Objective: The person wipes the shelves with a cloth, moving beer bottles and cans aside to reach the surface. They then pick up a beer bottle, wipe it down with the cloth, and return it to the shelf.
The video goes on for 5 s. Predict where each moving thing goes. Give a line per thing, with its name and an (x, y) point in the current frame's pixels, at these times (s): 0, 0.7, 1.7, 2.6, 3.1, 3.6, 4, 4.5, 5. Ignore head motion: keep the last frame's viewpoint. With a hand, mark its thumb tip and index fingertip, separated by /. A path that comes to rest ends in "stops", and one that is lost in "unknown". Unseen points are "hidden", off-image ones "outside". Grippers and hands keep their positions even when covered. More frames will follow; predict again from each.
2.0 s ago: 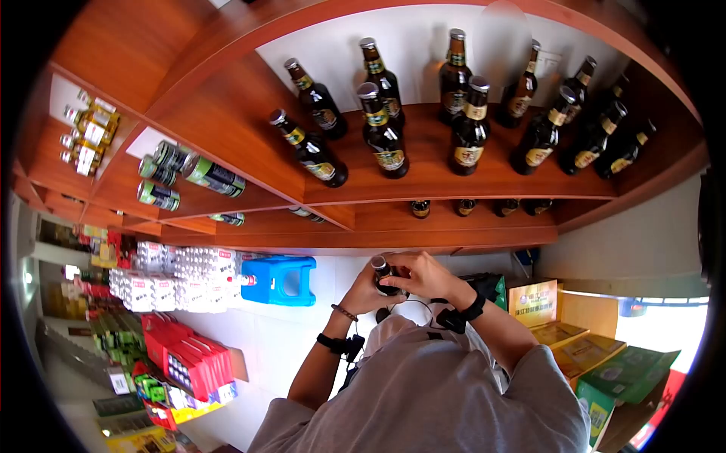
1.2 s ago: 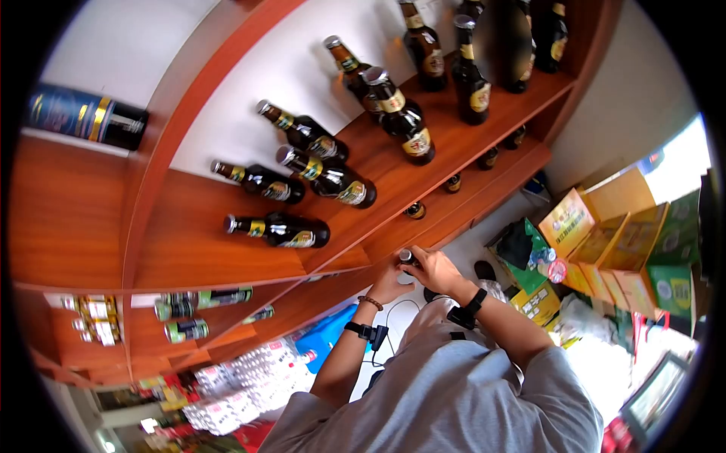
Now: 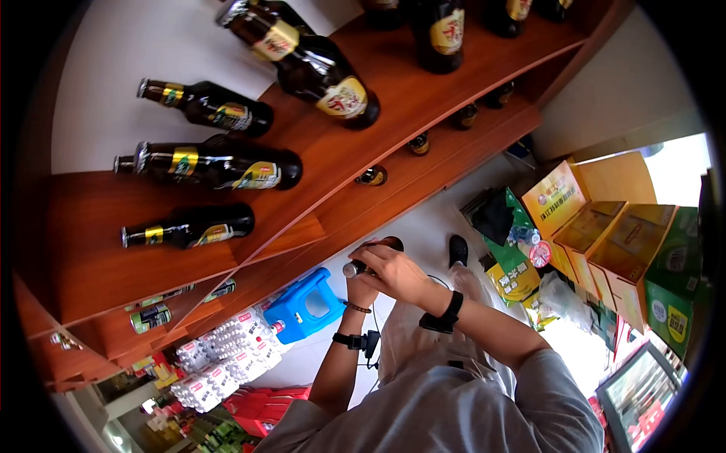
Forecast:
brown beer bottle with yellow label: (377, 255) (318, 220) (329, 210) (345, 195) stops
brown beer bottle with yellow label: (464, 116) (464, 116) (464, 116) (464, 116) (465, 117) (468, 114) (469, 116) (471, 113) (509, 83)
brown beer bottle with yellow label: (499, 95) (499, 95) (499, 95) (499, 95) (503, 93) (516, 83) hidden hidden hidden
left hand: (386, 262)/(377, 247) (338, 219)/(328, 213) (332, 209)/(329, 204) (455, 200)/(445, 188) (480, 121)/(452, 102) (480, 118)/(461, 105) (479, 118)/(464, 106) (483, 114)/(467, 107) (522, 94)/(507, 85)
right hand: (363, 276)/(357, 253) (382, 250)/(376, 236) (408, 206)/(415, 193) (502, 141)/(512, 125) (497, 98)/(513, 83) (510, 83)/(521, 79) (494, 68)/(502, 63) (522, 92)/(524, 86) (553, 142)/(556, 131)

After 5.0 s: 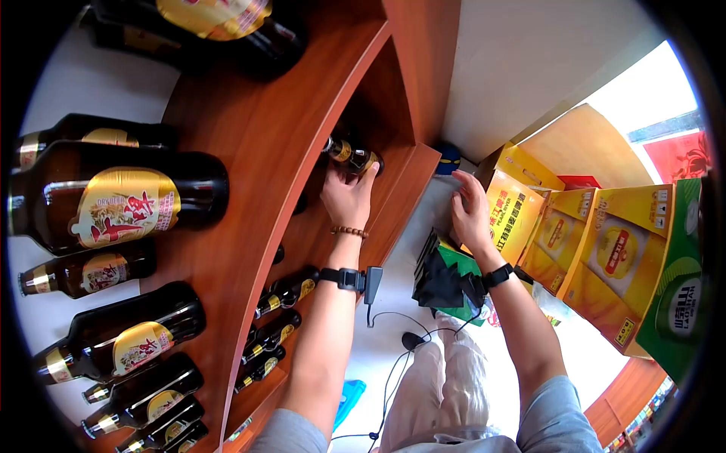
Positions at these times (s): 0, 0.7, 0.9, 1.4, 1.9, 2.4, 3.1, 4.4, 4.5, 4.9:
brown beer bottle with yellow label: (289, 292) (289, 292) (289, 292) (289, 292) (291, 297) (313, 242) (332, 166) (345, 170) stops
brown beer bottle with yellow label: (355, 157) (357, 135) (367, 139) stops
left hand: (377, 165)/(354, 161) (381, 145)/(356, 141) (387, 180)/(357, 167) (342, 310)/(325, 313) (299, 301)/(283, 290) (316, 250)/(312, 244) (331, 177)/(329, 167) (294, 194)/(275, 186) (295, 190)/(277, 181) (304, 180)/(271, 175)
right hand: (456, 194)/(455, 175) (447, 212)/(441, 202) (446, 212)/(438, 202) (339, 297)/(334, 277) (284, 317)/(273, 288) (309, 270)/(310, 225) (337, 183)/(354, 148) (367, 254)/(368, 247) stops

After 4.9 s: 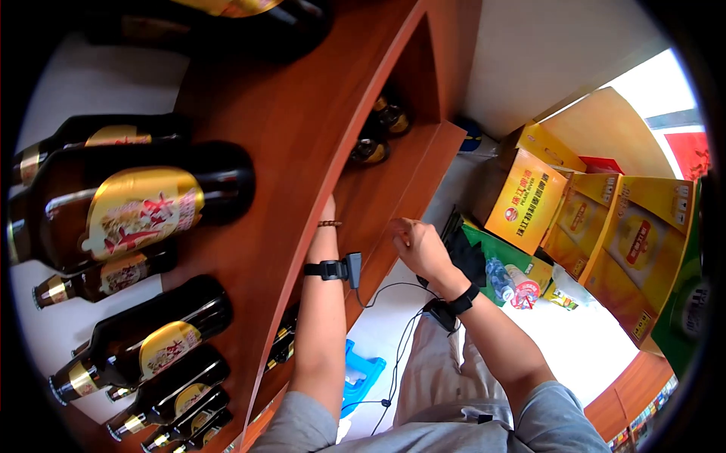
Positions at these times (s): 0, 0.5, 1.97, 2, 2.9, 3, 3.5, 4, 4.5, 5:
brown beer bottle with yellow label: (287, 324) (287, 324) (287, 324) (287, 324) (287, 324) (287, 324) (303, 304) (322, 282) (364, 202) (369, 178)
left hand: (328, 160)/(292, 156) (296, 245)/(273, 259) (353, 176)/(332, 170) (353, 175)/(333, 170) (365, 278)/(354, 268) (362, 303)/(354, 297) (309, 323)/(298, 324) (321, 289)/(318, 285) (376, 216)/(356, 199) (379, 213)/(364, 196)
right hand: (399, 236)/(395, 223) (370, 246)/(364, 232) (358, 188)/(369, 175) (358, 188)/(369, 175) (366, 235)/(364, 219) (348, 264)/(343, 248) (305, 336)/(290, 308) (320, 300)/(321, 269) (374, 225)/(386, 185) (375, 204)/(390, 161)

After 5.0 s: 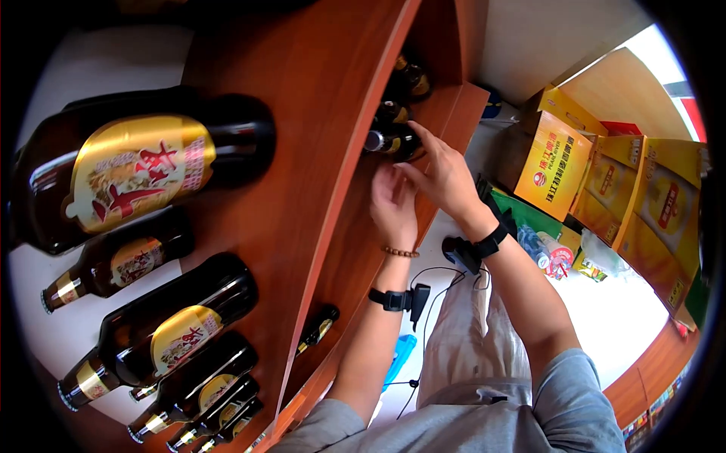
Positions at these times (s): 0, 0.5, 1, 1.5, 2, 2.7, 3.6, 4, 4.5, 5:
left hand: (408, 178)/(390, 162) (331, 270)/(322, 276) (303, 294)/(297, 290) (304, 284)/(303, 281) (315, 192)/(320, 190) (302, 173)/(315, 164) (343, 266)/(335, 259) (353, 332)/(350, 328) (319, 335)/(309, 332) (314, 322)/(313, 315)
right hand: (404, 167)/(415, 122) (407, 204)/(412, 182) (302, 292)/(298, 285) (311, 277)/(307, 272) (319, 206)/(319, 174) (326, 186)/(325, 161) (352, 256)/(343, 237) (334, 331)/(321, 318) (306, 366)/(301, 351) (307, 354)/(295, 334)

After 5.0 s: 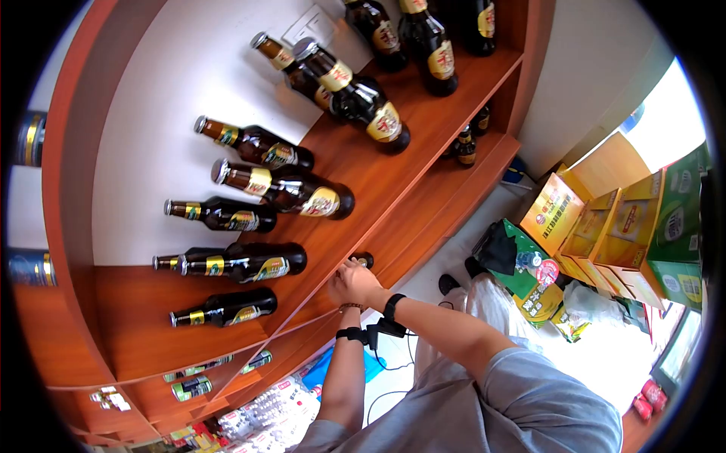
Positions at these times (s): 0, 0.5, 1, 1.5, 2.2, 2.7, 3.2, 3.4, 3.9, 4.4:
black cloth: (496, 249) (496, 249) (496, 249) (496, 249) (498, 249) (494, 252) (435, 252) (396, 242) (385, 258) (375, 272)
brown beer bottle with yellow label: (358, 263) (435, 174) (447, 151) (446, 151) hidden hidden hidden hidden hidden hidden
brown beer bottle with yellow label: hidden hidden hidden hidden hidden hidden hidden (339, 295) (355, 349) (342, 361)
left hand: (346, 265)/(344, 262) (415, 184)/(415, 186) (437, 165)/(425, 161) (440, 169)/(410, 158) (365, 293)/(341, 287) (306, 265)/(299, 262) (320, 272)/(318, 270) (332, 297)/(333, 294) (356, 352)/(351, 349) (342, 365)/(340, 362)
right hand: (337, 280)/(334, 259) (418, 207)/(421, 179) (458, 212)/(459, 184) (477, 245)/(479, 230) (484, 257)/(486, 244) (486, 261)/(486, 258) (437, 250)/(438, 242) (394, 236)/(393, 223) (354, 259)/(357, 251) (374, 275)/(366, 264)

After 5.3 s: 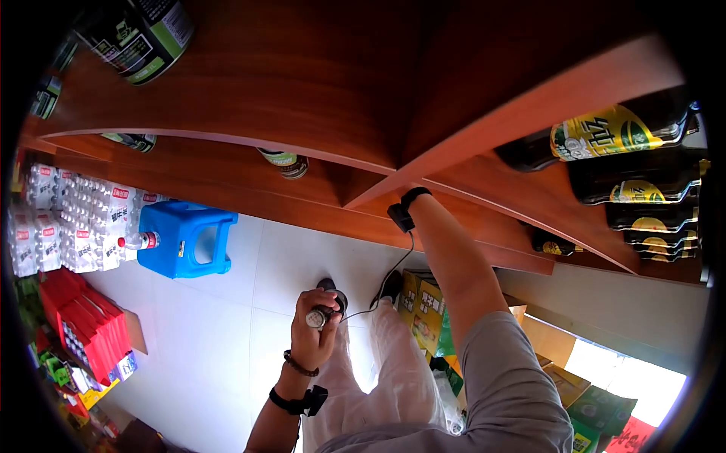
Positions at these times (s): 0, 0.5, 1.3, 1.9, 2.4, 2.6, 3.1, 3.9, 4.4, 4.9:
black cloth: (443, 191) (455, 176) (387, 214) (396, 212) (485, 225) (470, 209) (446, 179) (428, 179) (495, 220) (499, 233)
brown beer bottle with yellow label: (327, 307) (316, 315) (310, 316) (301, 318) (330, 315) (338, 309) (355, 306) (368, 296) (409, 266) (465, 185)
left hand: (335, 313)/(331, 302) (329, 320)/(321, 311) (329, 318)/(315, 307) (321, 319)/(306, 310) (350, 317)/(336, 308) (362, 314)/(345, 304) (378, 312)/(363, 300) (391, 299)/(380, 289) (442, 274)/(432, 261) (502, 187)/(491, 174)
right hand: (381, 165)/(385, 163) (446, 175)/(453, 168) (374, 209)/(378, 187) (382, 215)/(384, 192) (475, 231)/(480, 209) (455, 223)/(457, 203) (438, 177)/(441, 163) (413, 175)/(415, 162) (488, 212)/(496, 199) (484, 214)/(495, 202)

